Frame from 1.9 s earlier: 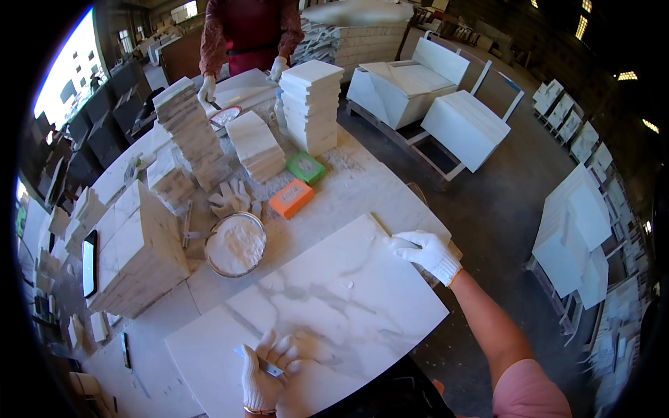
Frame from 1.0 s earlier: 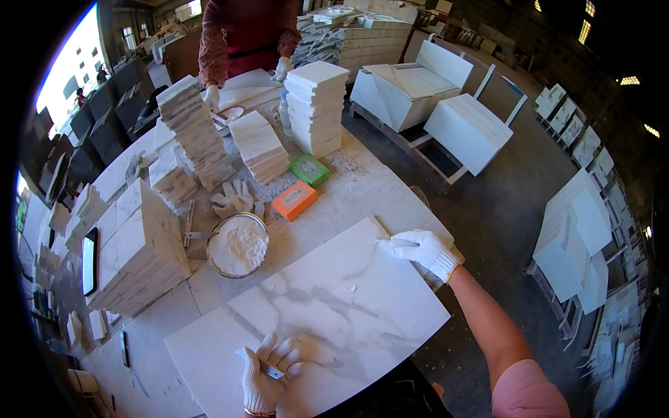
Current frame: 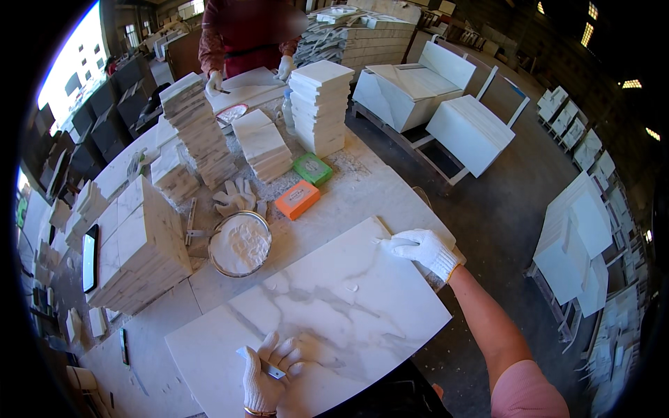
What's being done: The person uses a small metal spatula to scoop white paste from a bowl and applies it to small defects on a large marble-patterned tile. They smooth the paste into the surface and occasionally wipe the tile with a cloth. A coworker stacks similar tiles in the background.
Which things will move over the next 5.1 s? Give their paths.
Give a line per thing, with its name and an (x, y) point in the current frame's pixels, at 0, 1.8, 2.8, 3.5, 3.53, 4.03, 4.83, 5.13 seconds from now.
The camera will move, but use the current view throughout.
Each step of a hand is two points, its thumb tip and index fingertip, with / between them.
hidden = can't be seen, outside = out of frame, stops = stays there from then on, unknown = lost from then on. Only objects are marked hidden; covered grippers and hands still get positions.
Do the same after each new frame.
small white plastic squeeze bottle: (400, 245) (380, 283) (379, 282) (348, 281) (340, 282) (300, 280) stops
right hand: (396, 251)/(393, 243) (380, 292)/(376, 279) (379, 290)/(376, 282) (349, 293)/(343, 275) (342, 294)/(337, 275) (305, 287)/(302, 276) stops

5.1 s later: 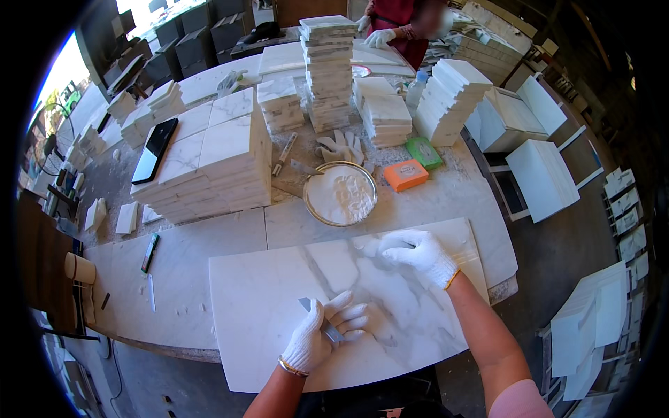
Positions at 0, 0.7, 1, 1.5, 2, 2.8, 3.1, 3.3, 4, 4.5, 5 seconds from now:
small metal scraper blade: (323, 322) (324, 323) (324, 320) (370, 330) (405, 340) (432, 334) (470, 304) (469, 302) (462, 305) stops
small white plastic squeeze bottle: (389, 246) (447, 190) stops
left hand: (311, 297)/(352, 296) (311, 297)/(348, 297) (315, 297)/(349, 294) (372, 325)/(384, 293) (296, 330)/(318, 299) (343, 319)/(349, 322) (419, 354)/(427, 325) (431, 329)/(444, 299) (428, 299)/(431, 261) (455, 266)/(461, 233) (453, 262)/(457, 231)
right hand: (389, 254)/(386, 243) (442, 198)/(447, 187) (453, 205)/(456, 188) (382, 341)/(380, 331) (412, 355)/(409, 353) (438, 347)/(433, 349) (470, 318)/(462, 319) (470, 315)/(462, 316) (464, 318)/(458, 319) (463, 320)/(456, 321) (467, 320)/(461, 316)

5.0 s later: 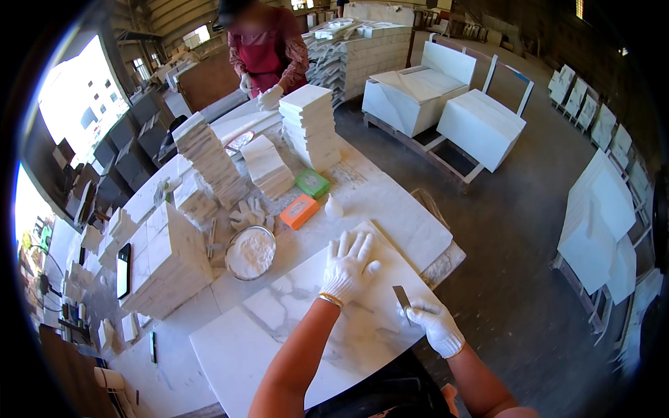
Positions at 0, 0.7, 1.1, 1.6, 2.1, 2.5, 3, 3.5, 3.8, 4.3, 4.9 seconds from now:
small metal scraper blade: (403, 300) (385, 247) (383, 242) (357, 245) (377, 243) (367, 245) (368, 251) (369, 252) (367, 249) (378, 249) (368, 245)
left hand: (377, 265)/(368, 236) (241, 333)/(227, 311) (237, 326)/(224, 304) stops
right hand: (411, 311)/(404, 310) (393, 259)/(391, 244) (388, 252)/(383, 237) (363, 249)/(359, 242) (376, 242)/(375, 241) (369, 253)/(363, 241) (371, 259)/(363, 245) (370, 260)/(361, 243) (369, 259)/(359, 242) (383, 262)/(378, 244) (371, 251)/(366, 240)

